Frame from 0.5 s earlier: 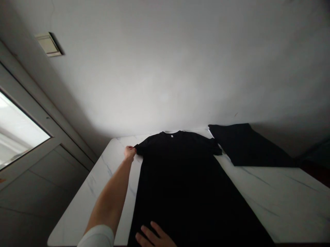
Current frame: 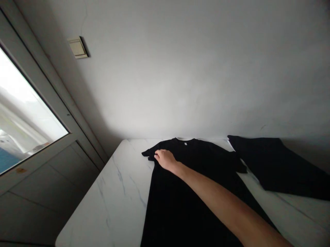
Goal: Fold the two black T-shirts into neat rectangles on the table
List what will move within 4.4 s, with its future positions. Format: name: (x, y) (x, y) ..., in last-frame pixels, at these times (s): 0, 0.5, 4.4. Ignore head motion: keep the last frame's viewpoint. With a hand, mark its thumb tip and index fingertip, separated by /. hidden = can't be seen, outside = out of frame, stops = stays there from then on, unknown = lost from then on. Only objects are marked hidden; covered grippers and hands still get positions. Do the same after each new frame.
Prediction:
black T-shirt: (193, 199) (190, 194) (216, 208)
left hand: (141, 229)/(144, 224) (147, 193)/(147, 186) outside
right hand: (155, 157)/(155, 156) (144, 153)/(146, 152) (182, 155)/(182, 151)

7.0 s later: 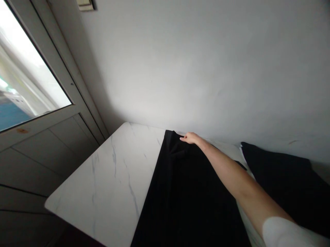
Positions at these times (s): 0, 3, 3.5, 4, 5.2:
black T-shirt: (191, 192) (195, 198) (194, 189) (183, 186) (191, 208)
right hand: (178, 139)/(183, 142) (168, 140)/(165, 135) (181, 136)/(182, 135) (187, 147)/(187, 145) outside

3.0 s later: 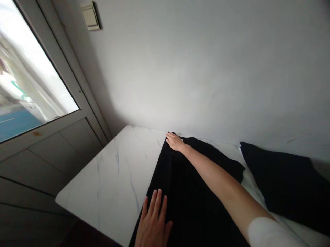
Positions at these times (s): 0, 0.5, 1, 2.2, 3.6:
black T-shirt: (193, 196) (193, 187) (183, 185) (190, 206) (188, 211)
left hand: (166, 219)/(166, 198) (166, 187)/(168, 173) (178, 144)/(178, 140) (161, 156)/(156, 157) (160, 159)/(157, 163)
right hand: (168, 141)/(166, 136) (180, 136)/(181, 136) (186, 148)/(187, 146) outside outside

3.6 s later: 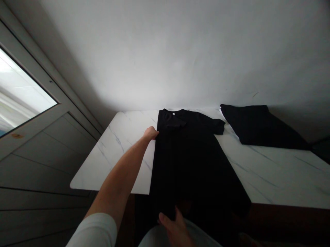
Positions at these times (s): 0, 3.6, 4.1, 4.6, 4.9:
black T-shirt: (188, 161) (179, 156) (179, 157) (178, 158) (174, 160)
left hand: (158, 133)/(156, 137) (173, 120)/(168, 116) unknown

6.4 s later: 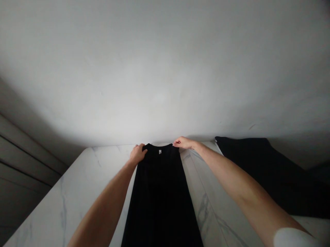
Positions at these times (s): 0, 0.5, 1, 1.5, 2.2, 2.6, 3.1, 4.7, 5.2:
black T-shirt: (161, 202) (163, 202) (163, 205) (161, 204) (163, 208) (165, 207) (166, 207) outside outside
left hand: (145, 150)/(145, 147) (143, 146)/(143, 147) (153, 163)/(151, 164) (151, 165)/(153, 162) (157, 162)/(146, 156) (160, 176)/(151, 162) (169, 175)/(167, 162) outside unknown
right hand: (171, 146)/(174, 148) (173, 149)/(176, 149) (174, 148)/(176, 149) (173, 147)/(175, 147) (174, 149)/(174, 146) (174, 149)/(174, 145) (176, 146)/(174, 142) outside unknown

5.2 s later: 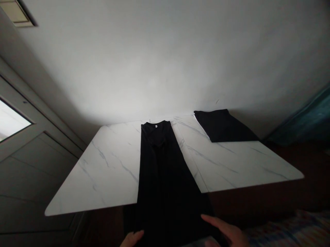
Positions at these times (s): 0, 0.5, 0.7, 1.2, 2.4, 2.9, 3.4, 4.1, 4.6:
black T-shirt: (162, 164) (162, 157) (161, 145) (160, 148) (160, 147) (160, 144) (160, 140) (160, 142) (161, 150)

